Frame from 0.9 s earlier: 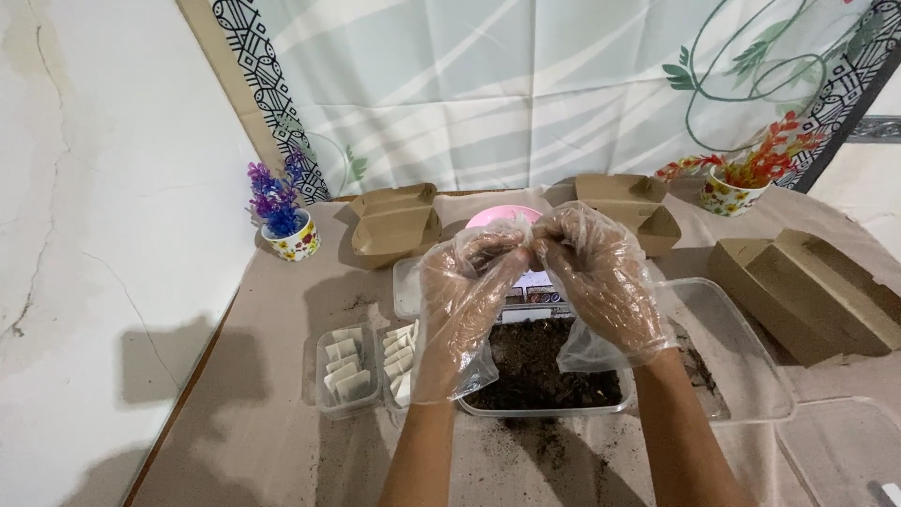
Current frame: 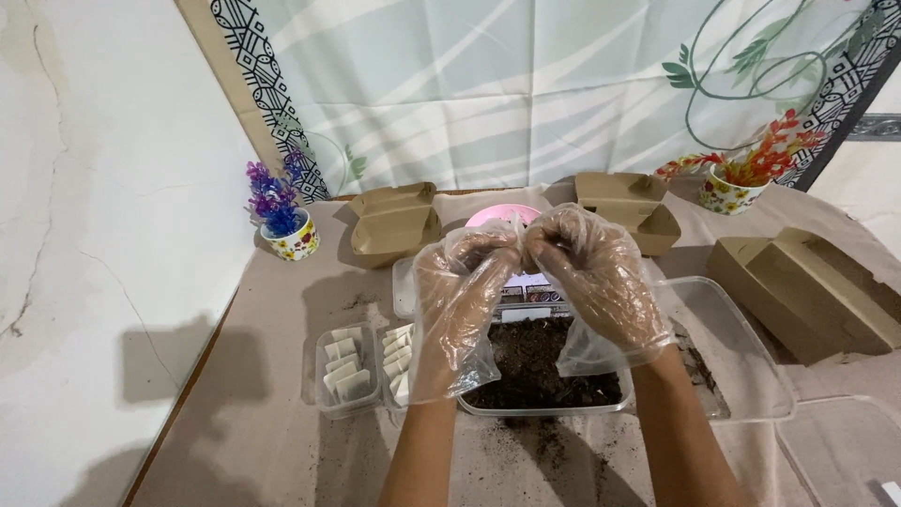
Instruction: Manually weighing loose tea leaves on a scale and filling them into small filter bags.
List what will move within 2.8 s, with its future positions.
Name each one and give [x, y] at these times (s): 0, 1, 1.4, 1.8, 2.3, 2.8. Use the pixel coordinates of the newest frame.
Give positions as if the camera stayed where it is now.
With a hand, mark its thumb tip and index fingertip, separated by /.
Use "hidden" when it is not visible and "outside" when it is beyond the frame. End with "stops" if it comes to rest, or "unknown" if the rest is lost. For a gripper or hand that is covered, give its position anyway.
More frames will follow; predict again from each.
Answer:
left hand: [491, 241]/[508, 240] [522, 254]/[522, 235] [545, 243]/[532, 243] [551, 243]/[529, 247] [540, 237]/[517, 243] [522, 250]/[513, 237]

